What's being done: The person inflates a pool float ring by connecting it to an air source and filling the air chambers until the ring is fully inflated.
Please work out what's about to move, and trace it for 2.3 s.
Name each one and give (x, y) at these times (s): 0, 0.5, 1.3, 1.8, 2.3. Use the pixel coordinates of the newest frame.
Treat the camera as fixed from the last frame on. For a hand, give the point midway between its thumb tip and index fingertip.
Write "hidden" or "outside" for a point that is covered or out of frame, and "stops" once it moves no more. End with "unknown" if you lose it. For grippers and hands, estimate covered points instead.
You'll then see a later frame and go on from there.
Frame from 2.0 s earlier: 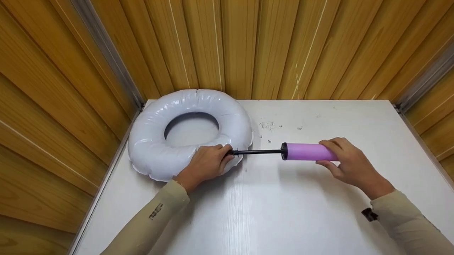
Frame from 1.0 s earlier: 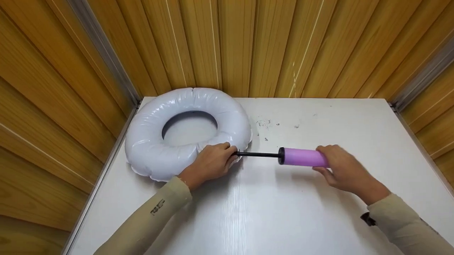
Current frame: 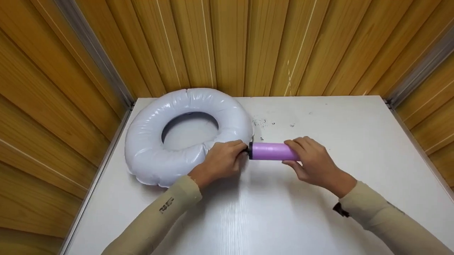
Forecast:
left hand: (247, 157) (245, 156) (240, 155) (238, 160) unknown

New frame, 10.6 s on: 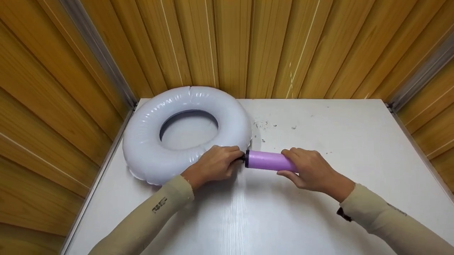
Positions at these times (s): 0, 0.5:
purple hand air pump: (261, 160) (284, 164)
right hand: (287, 166) (306, 168)

